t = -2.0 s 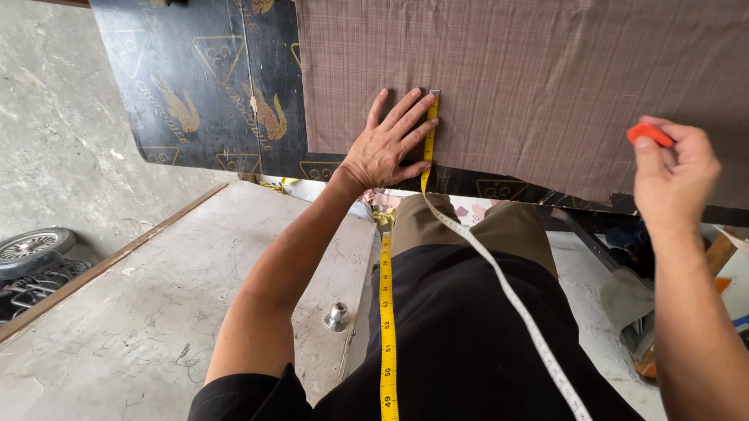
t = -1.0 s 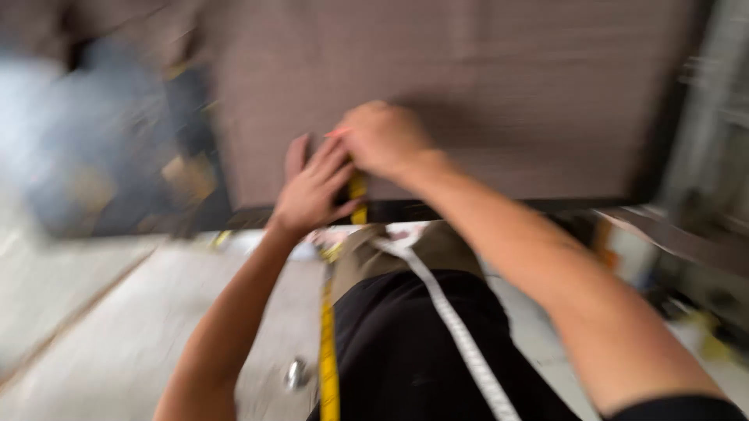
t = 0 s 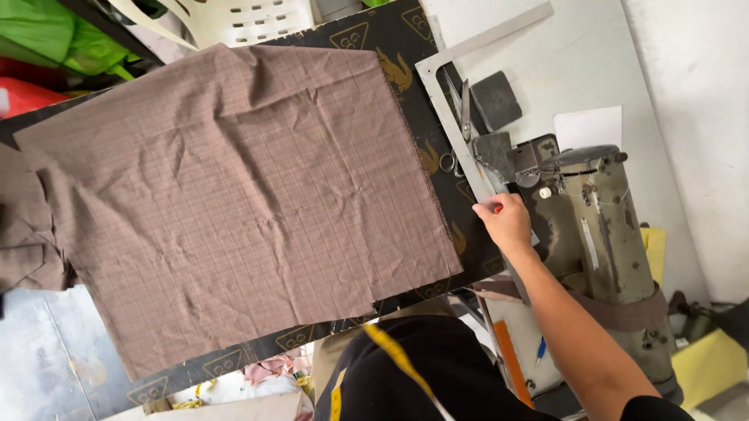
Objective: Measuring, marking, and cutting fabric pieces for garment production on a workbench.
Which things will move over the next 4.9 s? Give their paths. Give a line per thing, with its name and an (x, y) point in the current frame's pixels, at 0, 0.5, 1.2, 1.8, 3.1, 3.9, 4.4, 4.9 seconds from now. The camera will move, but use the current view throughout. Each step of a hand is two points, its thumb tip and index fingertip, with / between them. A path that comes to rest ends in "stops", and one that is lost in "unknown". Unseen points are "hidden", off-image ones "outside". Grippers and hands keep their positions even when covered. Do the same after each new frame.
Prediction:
red tailor's chalk: (496, 208) (490, 200) hidden hidden (422, 190) (410, 193) (334, 222) (298, 247)
dark straight metal ruler: (452, 94) (452, 94) (458, 77) hidden (329, 243) (351, 242) stops
left hand: (323, 401)/(320, 396) (318, 383)/(314, 378) (349, 406)/(340, 402) (308, 385)/(304, 378) (346, 230)/(301, 253) (371, 232)/(322, 250) (379, 231)/(322, 250) (378, 229)/(323, 251)
right hand: (475, 208)/(493, 202) (474, 197)/(487, 185) (448, 69)/(456, 64) unknown

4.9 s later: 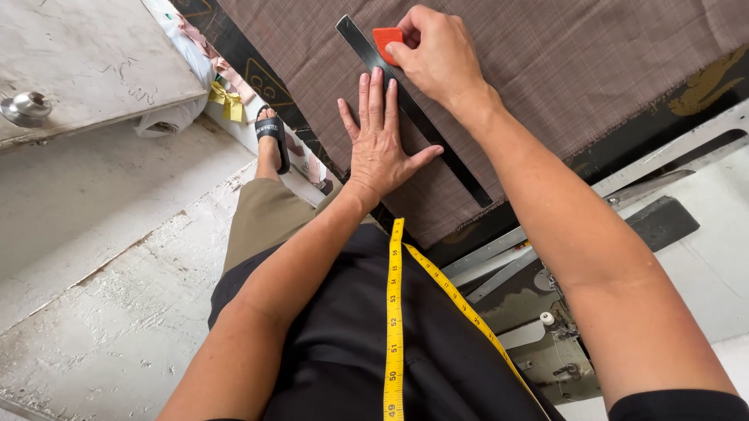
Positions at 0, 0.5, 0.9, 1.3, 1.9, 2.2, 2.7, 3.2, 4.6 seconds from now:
red tailor's chalk: (389, 43) (387, 42) (385, 45) (387, 45) (386, 47) (419, 92) (496, 187) (486, 162) (398, 75)
dark straight metal ruler: (414, 111) (414, 110) (414, 111) (416, 114) (414, 112) (414, 110) (410, 109) (350, 32) outside
left hand: (445, 147)/(391, 81) (446, 147)/(390, 80) (446, 147)/(389, 80) (446, 149)/(389, 82) (447, 149)/(389, 81) (449, 147)/(390, 80) (447, 147)/(388, 80) (379, 73)/outside (343, 29)/outside
right hand: (394, 46)/(399, 47) (391, 43)/(396, 45) (390, 47)/(397, 49) (390, 48)/(397, 50) (390, 52)/(397, 54) (420, 97)/(434, 105) (500, 197)/(515, 203) (491, 170)/(495, 171) (396, 87)/(406, 78)

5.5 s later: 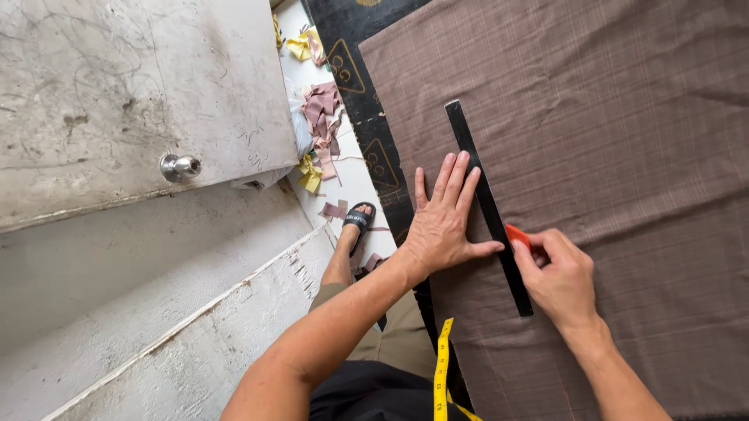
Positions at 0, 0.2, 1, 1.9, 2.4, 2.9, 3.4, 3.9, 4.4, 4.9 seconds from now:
red tailor's chalk: (517, 236) (499, 178) (479, 120) (545, 376) (554, 356) (515, 364) hidden hidden hidden hidden
dark straight metal ruler: (488, 208) (489, 207) (489, 206) (469, 166) (464, 146) (506, 102) (511, 62) stops
yellow and white measuring tape: (444, 368) (444, 368) (444, 368) (444, 368) (444, 368) (444, 368) (423, 335) (319, 177) (330, 98) (331, 66)
left hand: (503, 250)/(478, 168) (502, 250)/(478, 168) (502, 247)/(477, 167) (484, 210)/(458, 128) (484, 191)/(457, 109) (519, 135)/(501, 46) (423, 239)/(419, 234) (331, 185)/(321, 196) (388, 18)/(391, 26) (414, 62)/(394, 72)
right hand: (515, 241)/(522, 242) (498, 184)/(506, 185) (477, 131)/(487, 133) (545, 383)/(550, 378) (556, 365)/(560, 355) (521, 371)/(522, 352) (393, 315)/(407, 342) (317, 216)/(312, 215) (298, 165)/(285, 178) (367, 86)/(360, 88)

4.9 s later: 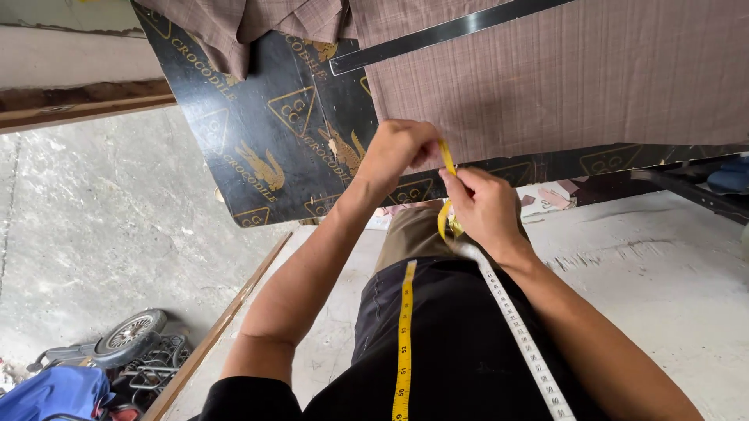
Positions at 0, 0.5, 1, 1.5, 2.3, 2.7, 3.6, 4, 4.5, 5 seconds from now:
red tailor's chalk: hidden hidden (487, 211) (465, 107) (426, 100) (604, 8) (647, 42) (636, 31) (599, 50) (612, 74)
dark straight metal ruler: (459, 27) (459, 27) (459, 27) (459, 27) (459, 27) (462, 30) (508, 97) (495, 90) (475, 97) (461, 96)
yellow and white measuring tape: (447, 210) (452, 204) (447, 202) (446, 194) (442, 189) (472, 210) outside stops
left hand: (439, 132)/(442, 150) (449, 163)/(445, 124) (452, 170)/(444, 124) (451, 170)/(439, 122) (448, 172)/(437, 124) (463, 214)/(445, 188) (516, 98)/(454, 110) (512, 87)/(448, 99) (494, 93)/(427, 104) (486, 88)/(418, 102)
right hand: (445, 175)/(444, 181) (440, 184)/(435, 196) (477, 187)/(478, 181) (464, 113)/(469, 99) (441, 107)/(441, 100) outside (631, 77)/(612, 67) (638, 46)/(608, 36) (601, 54)/(599, 51) (615, 78)/(616, 78)

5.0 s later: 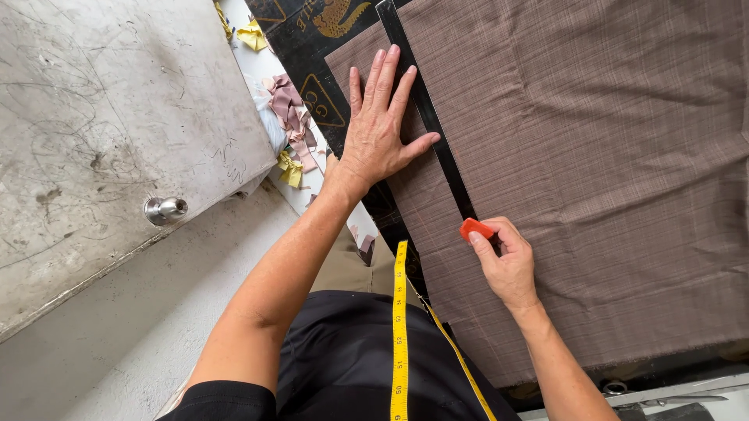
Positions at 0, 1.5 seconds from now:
red tailor's chalk: (475, 229) outside
right hand: (473, 232)/(473, 233) outside

